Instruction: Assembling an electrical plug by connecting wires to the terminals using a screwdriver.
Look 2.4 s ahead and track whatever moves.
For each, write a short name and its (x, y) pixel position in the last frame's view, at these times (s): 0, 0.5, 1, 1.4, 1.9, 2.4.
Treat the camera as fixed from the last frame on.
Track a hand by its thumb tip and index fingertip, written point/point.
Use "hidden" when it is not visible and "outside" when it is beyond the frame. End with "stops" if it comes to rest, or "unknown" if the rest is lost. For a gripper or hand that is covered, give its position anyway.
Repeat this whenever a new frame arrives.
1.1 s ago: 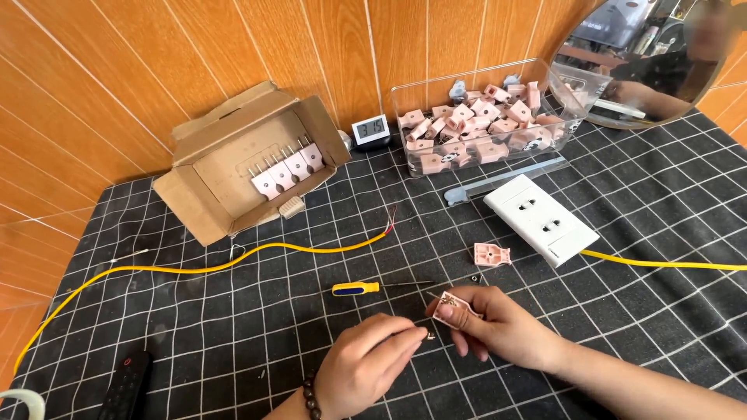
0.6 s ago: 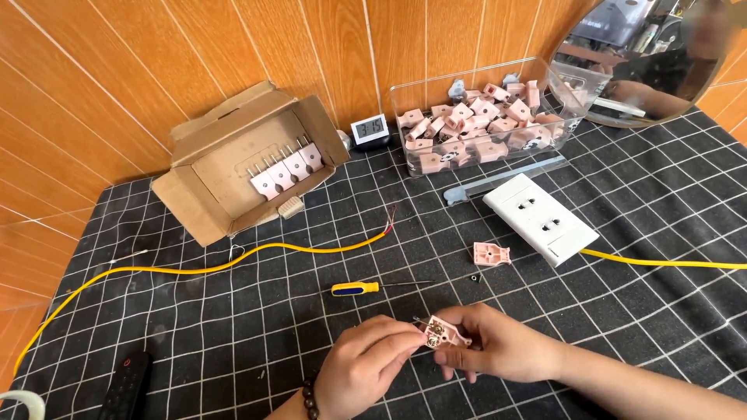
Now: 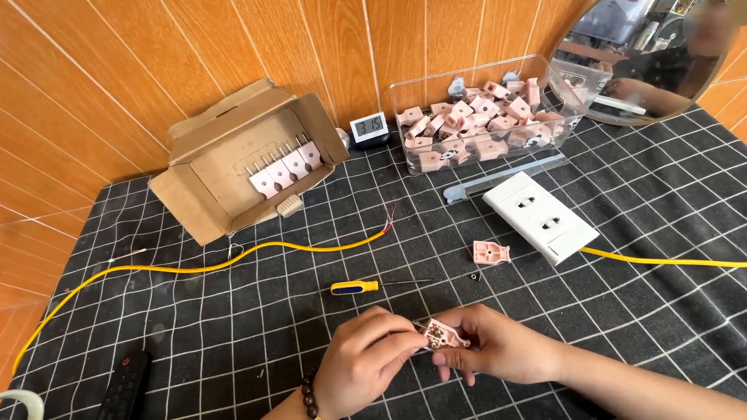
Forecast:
pink plug half with brass terminals: (442, 335) (441, 336) (500, 232) (496, 234) (494, 235) (464, 283)
pink plug cover: (490, 252) (490, 252) (490, 252) (485, 258) (476, 242) (434, 295)
left hand: (416, 339)/(426, 337) (418, 337)/(418, 337) (395, 314)/(398, 307) (392, 310)/(396, 302) (399, 318)/(403, 312) (425, 346)/(434, 330)
right hand: (429, 361)/(433, 361) (430, 353)/(436, 365) (489, 235)/(475, 241) (485, 235)/(478, 251) (483, 236)/(473, 243) (457, 285)/(439, 301)

